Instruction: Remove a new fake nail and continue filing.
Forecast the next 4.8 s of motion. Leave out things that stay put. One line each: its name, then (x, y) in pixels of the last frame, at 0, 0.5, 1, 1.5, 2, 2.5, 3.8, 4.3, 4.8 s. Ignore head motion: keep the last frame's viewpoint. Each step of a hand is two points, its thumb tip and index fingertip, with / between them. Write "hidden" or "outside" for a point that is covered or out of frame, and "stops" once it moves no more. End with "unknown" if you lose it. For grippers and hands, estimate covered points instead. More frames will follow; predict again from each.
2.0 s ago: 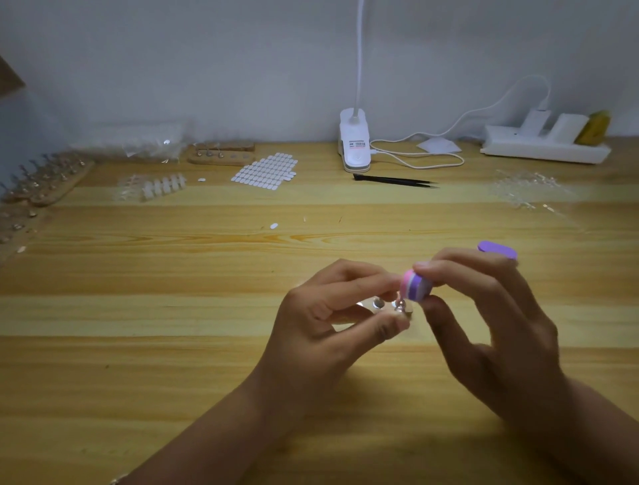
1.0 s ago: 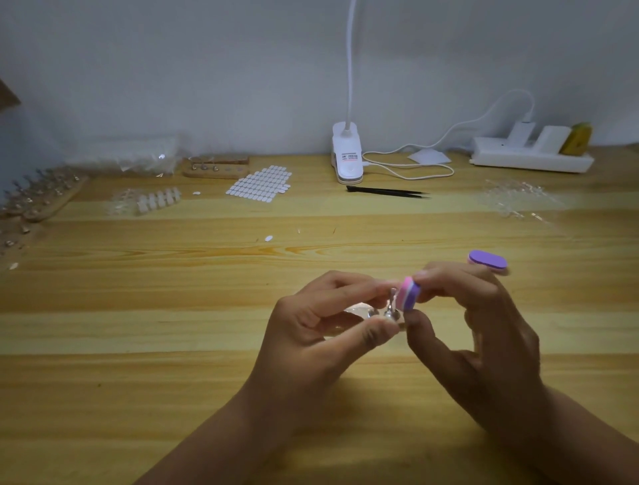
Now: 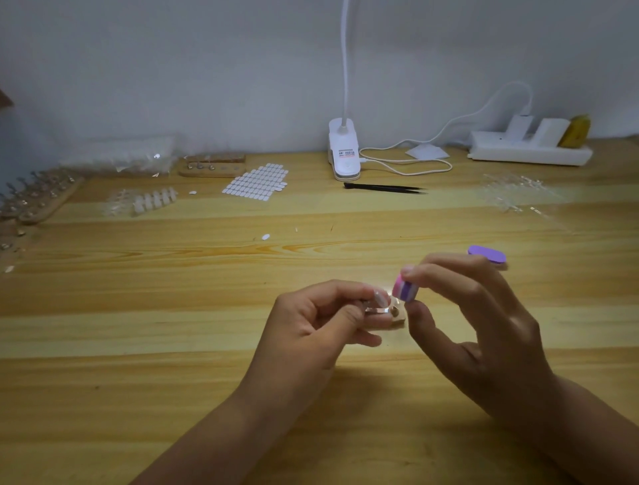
pink and purple nail buffer: (405, 288) (389, 306) (393, 296) (383, 308) (396, 288) (379, 319) (381, 316) (399, 294) (390, 316)
left hand: (362, 303)/(385, 302) (372, 299)/(383, 303) (373, 301)/(380, 307) (372, 302)/(382, 313) (368, 300)/(381, 311) (370, 305)/(384, 317) (367, 299)/(388, 315) (365, 296)/(384, 320) (374, 303)/(394, 326)
right hand: (412, 297)/(410, 263) (404, 304)/(388, 279) (414, 294)/(397, 269) (403, 307)/(388, 274) (411, 292)/(394, 262) (402, 311)/(378, 283) (410, 307)/(384, 278) (419, 295)/(405, 261) (415, 303)/(393, 273)

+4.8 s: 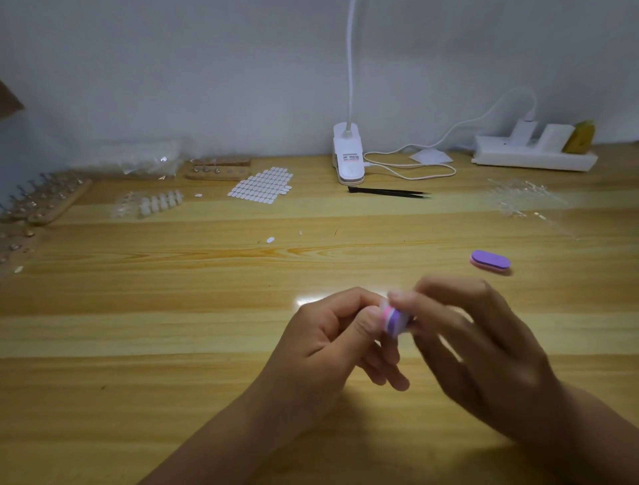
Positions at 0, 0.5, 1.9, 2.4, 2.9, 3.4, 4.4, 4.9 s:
pink and purple nail buffer: (394, 320) (411, 304) (391, 324) (418, 285) (403, 309) (419, 291) (401, 296) (402, 306)
left hand: (378, 307)/(397, 330) (381, 306)/(399, 316) (375, 308)/(387, 339) (377, 301)/(378, 335) (380, 301)/(380, 336) (376, 299)/(379, 331) (378, 300)/(381, 337) (377, 301)/(379, 337)
right hand: (419, 308)/(397, 277) (431, 296)/(419, 263) (414, 319)/(397, 295) (433, 287)/(421, 262) (419, 309)/(411, 269) (417, 295)/(426, 282) (404, 315)/(401, 289) (409, 312)/(401, 281)

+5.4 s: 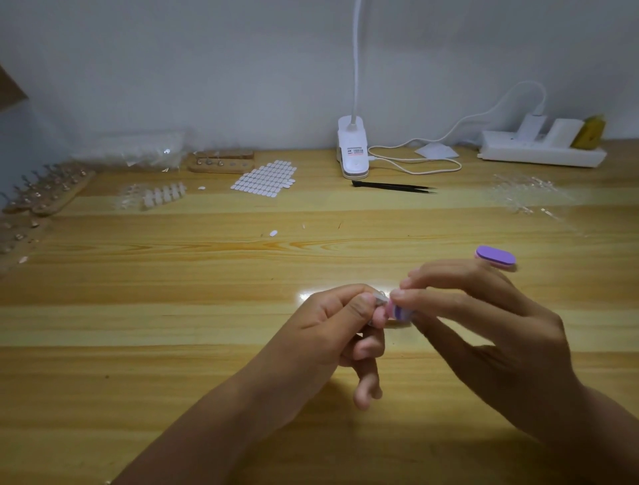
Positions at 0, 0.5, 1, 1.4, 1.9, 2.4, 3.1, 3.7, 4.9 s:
pink and purple nail buffer: (399, 309) (396, 313) (392, 317) (400, 312) (406, 311) (402, 311) (401, 293) (414, 281) (419, 302)
fake nail on metal peg: (379, 299) (378, 297) (380, 298) (379, 301) (383, 304) (381, 301) (386, 305) (387, 300) (360, 309)
left hand: (381, 295)/(388, 332) (380, 293)/(389, 329) (382, 296)/(391, 333) (382, 298)/(391, 335) (389, 301)/(392, 338) (383, 297)/(386, 334) (389, 313)/(405, 319) (388, 314)/(403, 318) (366, 308)/(373, 301)
right hand: (411, 309)/(400, 284) (406, 308)/(398, 285) (412, 308)/(401, 281) (416, 310)/(403, 281) (416, 307)/(396, 294) (418, 304)/(414, 277) (418, 297)/(406, 269) (424, 286)/(413, 263) (399, 309)/(393, 293)

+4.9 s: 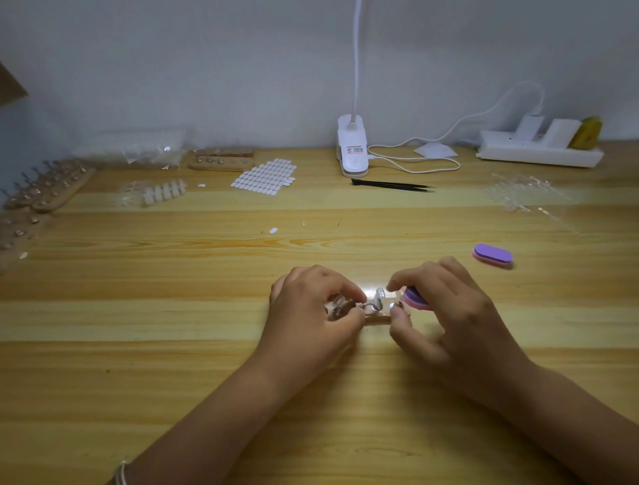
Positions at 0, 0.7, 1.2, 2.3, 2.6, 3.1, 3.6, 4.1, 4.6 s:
pink and purple nail buffer: (417, 298) (414, 298) (413, 297) (426, 271) (403, 289) (409, 280) (408, 283) (409, 289) (403, 283)
fake nail on metal peg: (359, 305) (355, 282) (361, 299) (360, 305) stops
fake nail on metal peg: (378, 299) (378, 299) (378, 299) (388, 304) (389, 307) (386, 303) (392, 302) (394, 303) (384, 290)
left hand: (365, 304)/(372, 297) (357, 281)/(362, 287) (360, 300)/(366, 295) (403, 323)/(389, 281) (403, 323)/(397, 281) (404, 323)/(392, 276) (408, 324)/(394, 279) (409, 328)/(398, 286) (402, 315)/(389, 281)
right hand: (398, 304)/(392, 290) (395, 304)/(393, 297) (388, 304)/(385, 286) (429, 283)/(405, 253) (409, 301)/(400, 263) (412, 289)/(419, 261) (417, 291)/(419, 265) (419, 297)/(416, 274) (409, 300)/(412, 281)

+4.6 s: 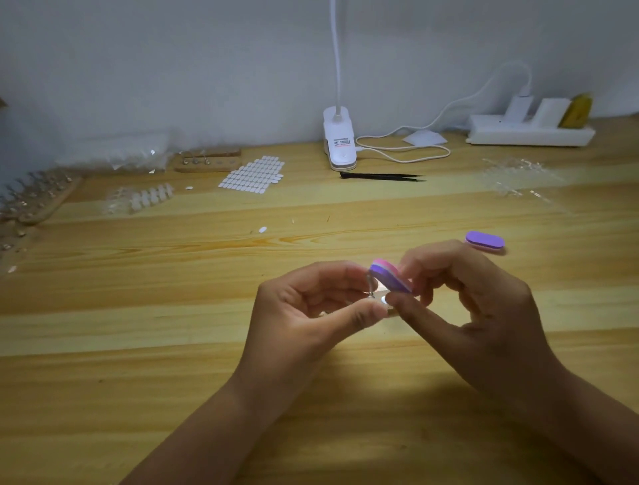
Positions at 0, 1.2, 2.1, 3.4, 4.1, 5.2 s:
pink and purple nail buffer: (389, 277) (390, 288) (391, 285) (375, 306) (388, 284) (395, 290)
fake nail on metal peg: (370, 285) (376, 296) (373, 299) (378, 322) (373, 310) (377, 291)
left hand: (389, 310)/(375, 275) (395, 321)/(383, 278) (388, 319)/(377, 283) (391, 327)/(384, 293) (388, 325)/(379, 295) (388, 313)/(389, 278)
right hand: (396, 293)/(399, 274) (400, 292)/(396, 268) (399, 289)/(392, 272) (395, 302)/(382, 282) (406, 287)/(393, 265) (405, 298)/(404, 278)

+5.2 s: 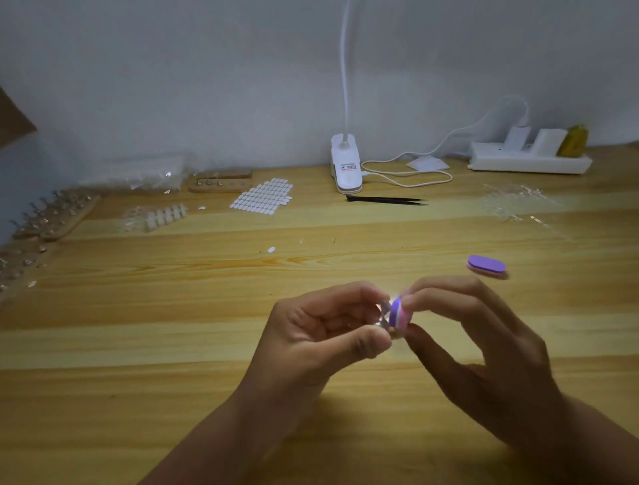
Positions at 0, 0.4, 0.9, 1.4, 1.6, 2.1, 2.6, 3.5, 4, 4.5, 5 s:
pink and purple nail buffer: (399, 314) (407, 304) (386, 329) (403, 318) (408, 299) (396, 331) (402, 327) (398, 332) (405, 311) (398, 324) (393, 345)
fake nail on metal peg: (382, 314) (380, 307) (381, 309) (386, 314) (385, 314) (386, 318) (385, 322) (380, 328) (376, 319) (377, 324) (375, 325)
left hand: (393, 336)/(393, 302) (376, 315)/(392, 310) (381, 324)/(388, 320) (382, 326)/(388, 328) (375, 322)/(390, 328) (384, 328)/(391, 336) (376, 328)/(382, 343) (368, 332)/(380, 358) (372, 321)/(379, 352) (377, 325)/(379, 359) (372, 326)/(375, 363)
right hand: (409, 322)/(407, 303) (415, 312)/(418, 288) (407, 325)/(397, 305) (413, 317)/(407, 298) (422, 300)/(413, 287) (412, 324)/(400, 310) (413, 322)/(410, 311) (407, 328)/(405, 313) (414, 311)/(409, 297) (409, 320)/(401, 313) (405, 337)/(396, 328)

